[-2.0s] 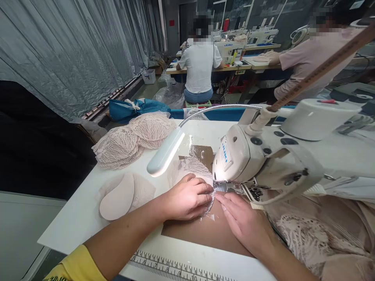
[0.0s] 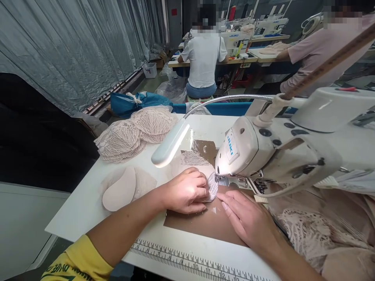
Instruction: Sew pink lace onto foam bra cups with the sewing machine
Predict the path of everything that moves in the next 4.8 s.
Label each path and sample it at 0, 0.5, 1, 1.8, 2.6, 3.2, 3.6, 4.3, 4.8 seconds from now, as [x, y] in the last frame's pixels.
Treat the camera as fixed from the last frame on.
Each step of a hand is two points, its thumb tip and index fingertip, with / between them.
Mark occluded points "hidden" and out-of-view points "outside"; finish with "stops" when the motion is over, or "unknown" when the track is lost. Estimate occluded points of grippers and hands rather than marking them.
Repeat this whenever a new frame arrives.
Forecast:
foam bra cup with pink lace: [195, 176] [194, 175] [193, 174] [194, 174] [193, 173] [193, 173] [192, 172] [191, 165] [181, 159]
left hand: [209, 204]/[206, 199] [216, 205]/[217, 192] [220, 206]/[219, 189] [211, 193]/[212, 193] [213, 203]/[213, 196] [213, 199]/[215, 196] [212, 196]/[217, 192] [204, 180]/[210, 173] [194, 172]/[199, 163]
right hand: [228, 202]/[217, 194] [219, 197]/[215, 199] [225, 201]/[214, 196] [224, 194]/[218, 185] [227, 205]/[212, 200] [231, 202]/[216, 193] [232, 200]/[217, 189] [228, 197]/[216, 188] [225, 205]/[214, 196]

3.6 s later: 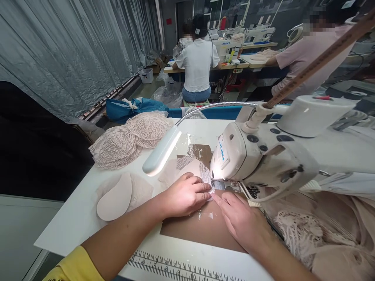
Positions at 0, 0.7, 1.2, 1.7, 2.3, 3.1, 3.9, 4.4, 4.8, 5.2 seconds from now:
foam bra cup with pink lace: [189, 176] [187, 170] [176, 165] [181, 162] stops
foam bra cup with pink lace: [120, 197] [120, 197] [120, 197] [112, 211] [203, 238] [202, 230] [196, 216] [194, 211] [193, 209] [190, 204]
left hand: [208, 201]/[213, 196] [200, 185]/[205, 177] [190, 177]/[194, 168] [109, 200]/[103, 203] [200, 211]/[209, 201] [209, 203]/[210, 203] [208, 205]/[214, 187] [211, 210]/[213, 200] [210, 210]/[211, 200] [207, 202]/[211, 196]
right hand: [228, 205]/[213, 193] [224, 202]/[212, 193] [221, 210]/[210, 201] [220, 211]/[211, 203] [218, 225]/[218, 232] [224, 206]/[213, 201] [220, 201]/[214, 191] [230, 202]/[216, 194] [229, 205]/[213, 196] [228, 201]/[213, 191]

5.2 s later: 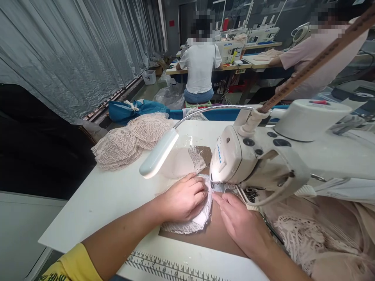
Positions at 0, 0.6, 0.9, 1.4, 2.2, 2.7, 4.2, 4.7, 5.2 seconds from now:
foam bra cup with pink lace: [189, 206] [188, 205] [190, 202] [191, 197] [191, 192] [191, 188] stops
left hand: [206, 204]/[209, 198] [206, 205]/[215, 197] [204, 204]/[215, 195] [205, 201]/[216, 194] [206, 206]/[212, 193] [207, 204]/[214, 195] [201, 204]/[198, 206] [201, 212]/[208, 210] [199, 215]/[209, 212]
right hand: [227, 204]/[213, 193] [226, 205]/[212, 194] [226, 201]/[212, 191] [226, 203]/[213, 193] [226, 207]/[211, 197] [227, 204]/[212, 194] [223, 216]/[209, 210] [225, 219]/[210, 216] [225, 217]/[211, 214]

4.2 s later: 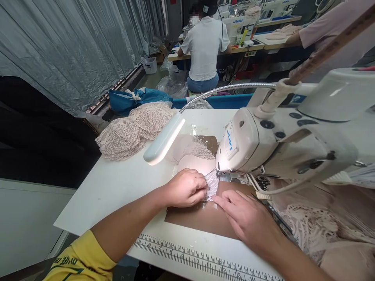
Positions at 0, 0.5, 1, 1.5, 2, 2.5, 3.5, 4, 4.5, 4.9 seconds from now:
foam bra cup with pink lace: [197, 176] [198, 176] [198, 175] [198, 175] [198, 175] [198, 174] [195, 163] [195, 164] [194, 184] [196, 190]
left hand: [207, 193]/[204, 195] [207, 200]/[214, 199] [205, 203]/[215, 201] [213, 200]/[216, 196] [212, 192]/[210, 190] [211, 192]/[208, 189] [209, 184]/[218, 177] [208, 183]/[218, 175] [208, 192]/[208, 182] [215, 199]/[219, 189]
right hand: [230, 205]/[215, 199] [231, 207]/[217, 204] [232, 205]/[217, 203] [234, 207]/[217, 202] [233, 207]/[219, 205] [233, 205]/[218, 201] [237, 193]/[218, 181] [235, 194]/[219, 183] stops

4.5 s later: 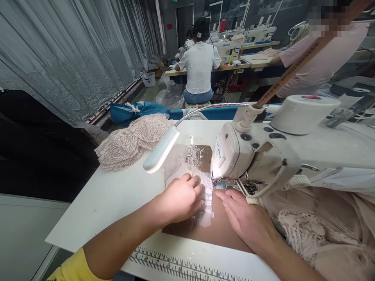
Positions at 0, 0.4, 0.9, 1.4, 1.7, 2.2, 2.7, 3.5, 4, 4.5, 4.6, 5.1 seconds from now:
foam bra cup with pink lace: [190, 193] [192, 198] [191, 192] [190, 187] [188, 177] [184, 174] [190, 203] [197, 232] [197, 241] [199, 244] stops
black metal thread snips: [273, 225] [273, 225] [273, 225] [273, 225] [273, 225] [258, 215] [245, 207] [232, 200] [226, 214] stops
left hand: [204, 200]/[204, 190] [211, 207]/[214, 197] [210, 204]/[215, 190] [206, 201]/[214, 189] [200, 191]/[210, 182] [206, 190]/[207, 176] [203, 215]/[211, 217] [208, 203]/[206, 198] [213, 213]/[215, 208] [214, 220]/[214, 217] [213, 219]/[212, 215] [216, 223]/[213, 221]
right hand: [230, 202]/[216, 191] [231, 202]/[217, 192] [229, 206]/[216, 198] [228, 210]/[215, 206] [221, 204]/[212, 195] [224, 202]/[217, 196] [255, 212]/[247, 214] [230, 203]/[219, 192] [219, 212]/[212, 202] [218, 211]/[212, 209] [218, 213]/[212, 209] [214, 212]/[210, 209]

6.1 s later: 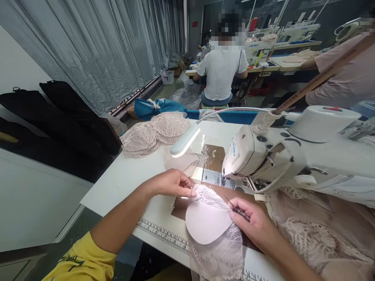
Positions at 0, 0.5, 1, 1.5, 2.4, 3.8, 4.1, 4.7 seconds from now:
foam bra cup with pink lace: [182, 162] [182, 162] [182, 162] [190, 172] [198, 216] [200, 219] stops
foam bra cup with pink lace: [211, 222] [209, 230] [212, 236] [211, 235] [234, 261] stops
black metal thread snips: [238, 211] [232, 210] [227, 211] [224, 216] [232, 205] [234, 207] [238, 207] [233, 207]
left hand: [196, 194]/[194, 190] [216, 210]/[216, 207] [222, 212]/[219, 213] [204, 178]/[201, 173] [210, 195]/[211, 194] [220, 206]/[214, 205] [215, 200]/[211, 199] [216, 200]/[215, 201]
right hand: [228, 209]/[231, 216] [228, 209]/[222, 206] [221, 210]/[215, 206] [224, 218]/[212, 203] [219, 198]/[214, 200] [222, 201]/[220, 199] [225, 201]/[223, 199] [226, 202]/[223, 193]

